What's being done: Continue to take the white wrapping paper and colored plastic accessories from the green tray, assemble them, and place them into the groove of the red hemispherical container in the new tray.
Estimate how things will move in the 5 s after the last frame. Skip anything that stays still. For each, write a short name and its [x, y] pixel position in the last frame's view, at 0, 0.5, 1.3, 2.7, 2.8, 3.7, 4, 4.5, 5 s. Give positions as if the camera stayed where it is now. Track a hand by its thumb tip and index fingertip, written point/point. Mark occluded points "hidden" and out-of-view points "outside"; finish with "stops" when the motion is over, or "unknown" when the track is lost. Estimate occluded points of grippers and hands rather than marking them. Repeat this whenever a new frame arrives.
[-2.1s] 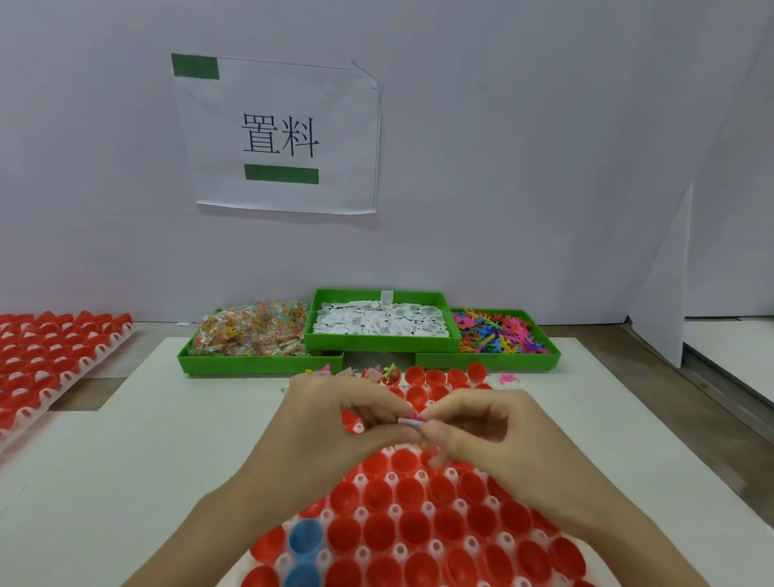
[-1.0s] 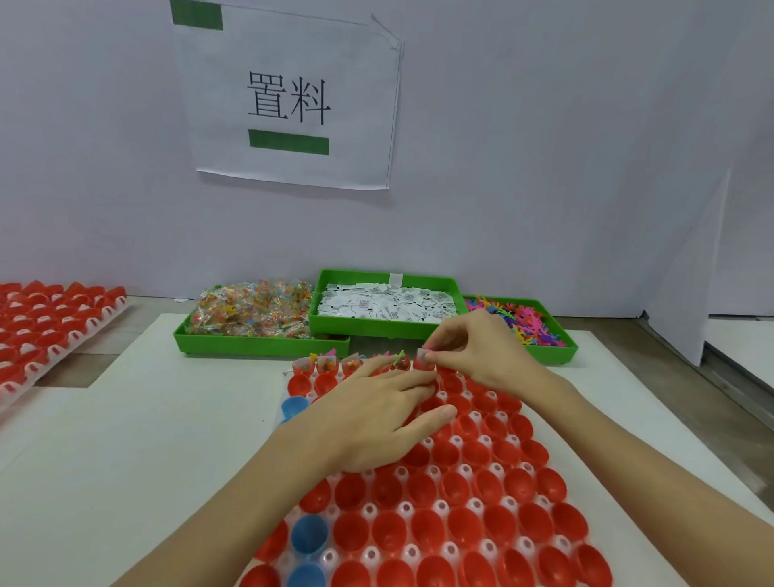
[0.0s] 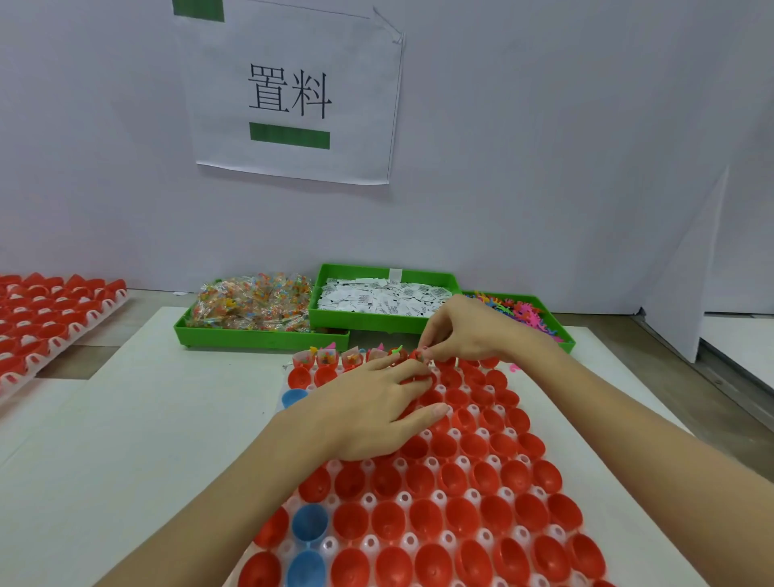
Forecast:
left hand: [447, 403]/[441, 369] [446, 405]/[441, 368] [449, 416]/[435, 379] [445, 416]/[435, 377] [445, 415]/[435, 377] [390, 331]/[395, 334] [275, 336]/[286, 323] [275, 334]/[288, 326] [255, 281]/[282, 281]
right hand: [420, 352]/[419, 350] [415, 356]/[417, 345] [417, 353]/[423, 350] [418, 340]/[417, 347] [416, 345]/[420, 348] [491, 338]/[475, 346] [494, 359]/[477, 367] [487, 370]/[471, 381] [491, 370]/[475, 381]

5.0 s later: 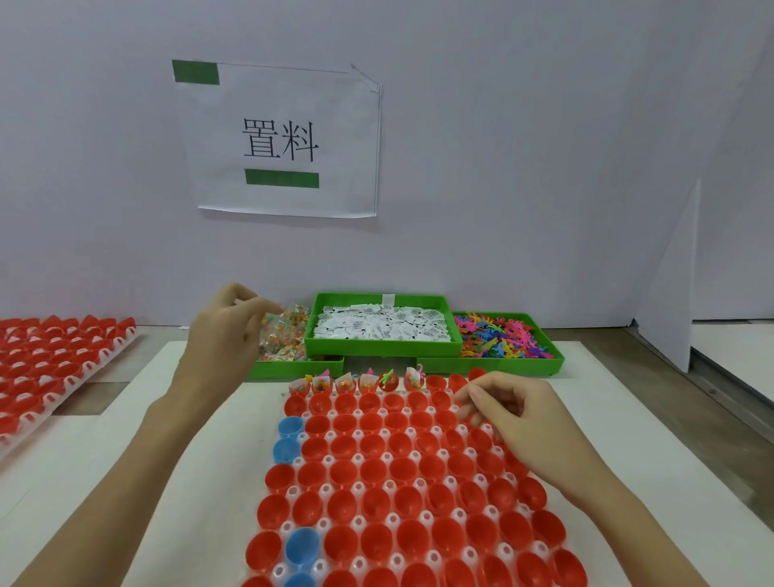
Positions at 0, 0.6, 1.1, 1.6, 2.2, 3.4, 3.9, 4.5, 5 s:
small clear candy packet: hidden [250, 426] [278, 418] [290, 421] [343, 462] [332, 459] [320, 449] [329, 457] [358, 468]
folded white paper: hidden hidden hidden [433, 312] [368, 453] [323, 454] [311, 446] [324, 453] [359, 467]
blue plastic toy: hidden hidden hidden hidden hidden hidden hidden [437, 369] [368, 457]
left hand: [252, 315]/[276, 314] [239, 421]/[271, 408] [274, 423]/[279, 395] [289, 430]/[288, 397] [341, 486]/[332, 467] [322, 471]/[333, 454] [310, 462]/[319, 446] [318, 468]/[318, 446] [347, 477]/[350, 446]
right hand: [473, 390]/[458, 401] [474, 376]/[457, 378] [417, 331]/[419, 324] [428, 305]/[430, 305] [377, 445]/[379, 441] [486, 352]/[503, 351] [514, 331]/[516, 345] [446, 372]/[440, 371] [380, 459]/[376, 452]

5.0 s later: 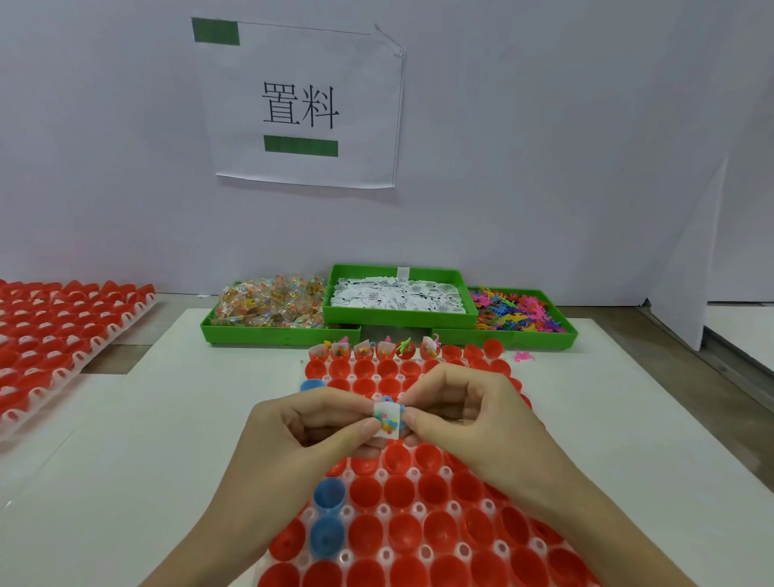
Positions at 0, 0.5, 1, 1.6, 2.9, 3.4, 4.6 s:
small clear candy packet: [386, 421] [385, 420] [467, 379] [480, 345] hidden hidden [450, 347]
folded white paper: [387, 420] [388, 422] [468, 380] [481, 344] [450, 351] stops
blue plastic toy: [395, 411] [391, 411] [474, 373] hidden hidden hidden hidden
left hand: [377, 428]/[379, 401] [380, 433]/[380, 404] [451, 357]/[458, 364] [478, 404]/[470, 365] [479, 414]/[470, 366] [476, 416]/[468, 366] [302, 290]/[309, 269]
right hand: [406, 414]/[403, 408] [397, 424]/[393, 410] [470, 381]/[471, 379] [484, 342]/[482, 337] [446, 350]/[449, 341] [449, 350]/[450, 346] [503, 339]/[487, 342]

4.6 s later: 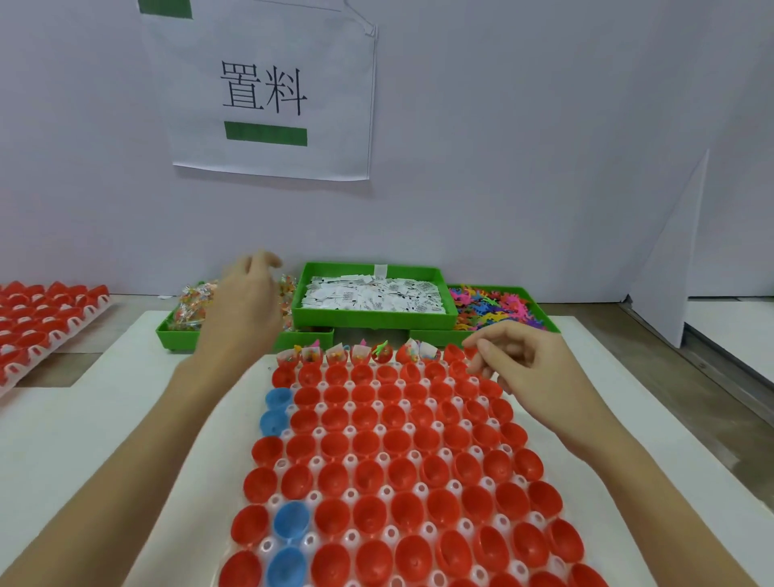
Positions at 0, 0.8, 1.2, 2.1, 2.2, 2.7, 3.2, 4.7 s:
small clear candy packet: hidden hidden [258, 325] [305, 347] [294, 373] [287, 381] [288, 389] [346, 454]
left hand: [266, 291]/[275, 269] [280, 325]/[280, 326] [283, 324]/[282, 322] [314, 364]/[309, 340] [301, 394]/[300, 375] [281, 400]/[284, 377] [282, 408]/[288, 394] [343, 453]/[349, 425]
right hand: [482, 343]/[465, 347] [472, 352]/[458, 359] [474, 353]/[460, 360] [484, 350]/[470, 357] [482, 351]/[468, 357] [427, 291]/[415, 288] [424, 289]/[420, 305] [358, 421]/[371, 415]

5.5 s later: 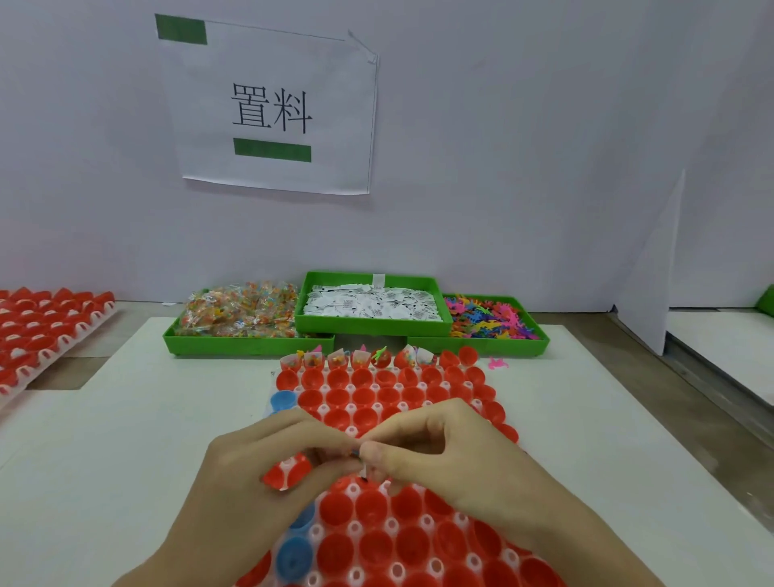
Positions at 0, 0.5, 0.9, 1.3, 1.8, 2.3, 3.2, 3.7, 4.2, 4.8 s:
small clear candy packet: [340, 434] [334, 426] [330, 423] [328, 424] [335, 430] [357, 461] [457, 401] [453, 344] [447, 351] hidden
folded white paper: [363, 460] [340, 429] [333, 427] [331, 427] [340, 434] [360, 465] [457, 404] [453, 345] [447, 352] hidden
blue plastic toy: hidden hidden hidden hidden [441, 342] [358, 447] [457, 396] [454, 339] [449, 347] hidden
left hand: [362, 462]/[360, 444] [328, 439]/[326, 418] [325, 436]/[324, 417] [322, 435]/[322, 417] [330, 440]/[329, 420] [351, 468]/[353, 443] [452, 372]/[459, 369] [476, 397]/[457, 370] [476, 395]/[450, 383] [474, 395]/[449, 381]
right hand: [363, 440]/[354, 453] [474, 307]/[463, 319] [467, 321]/[467, 317] [478, 319]/[481, 310] [441, 349]/[441, 341] [364, 454]/[354, 447] [450, 409]/[448, 395] [449, 345]/[453, 338] [449, 352]/[448, 346] [445, 348]/[442, 349]

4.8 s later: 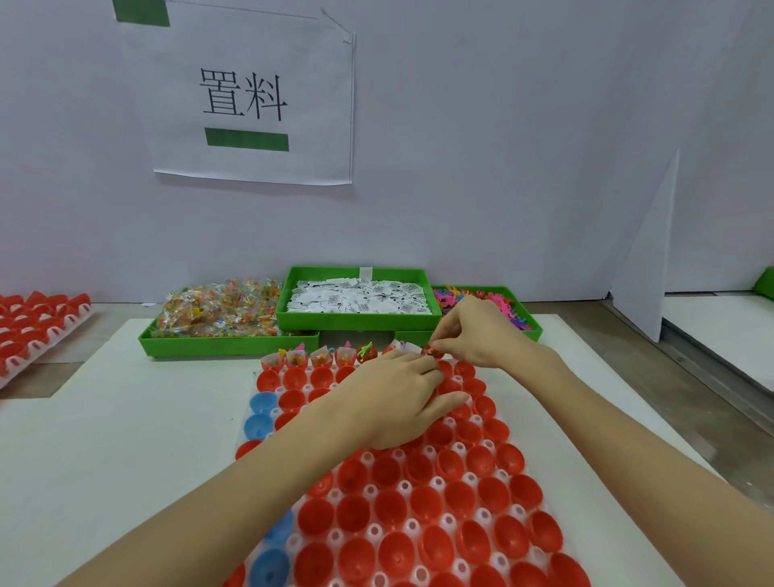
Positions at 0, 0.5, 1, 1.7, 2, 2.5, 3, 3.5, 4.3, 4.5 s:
small clear candy packet: hidden hidden hidden hidden hidden hidden [262, 354] [240, 387] [246, 388] [274, 406]
folded white paper: hidden hidden hidden hidden hidden hidden hidden hidden [397, 286] [350, 356]
left hand: [461, 391]/[438, 376] [462, 388]/[438, 375] [460, 389]/[438, 376] [459, 388]/[444, 367] [311, 319]/[330, 309] [272, 332]/[274, 332] [260, 350]/[264, 356] [237, 397]/[241, 398] [241, 395]/[248, 395] [267, 405]/[275, 394]
right hand: [433, 342]/[430, 343] [437, 348]/[439, 344] [434, 347]/[425, 339] [438, 334]/[434, 326] [491, 337]/[472, 339] [459, 368]/[440, 375] [471, 361]/[451, 368] [416, 283]/[414, 287] [395, 283]/[400, 291] [355, 348]/[352, 369]

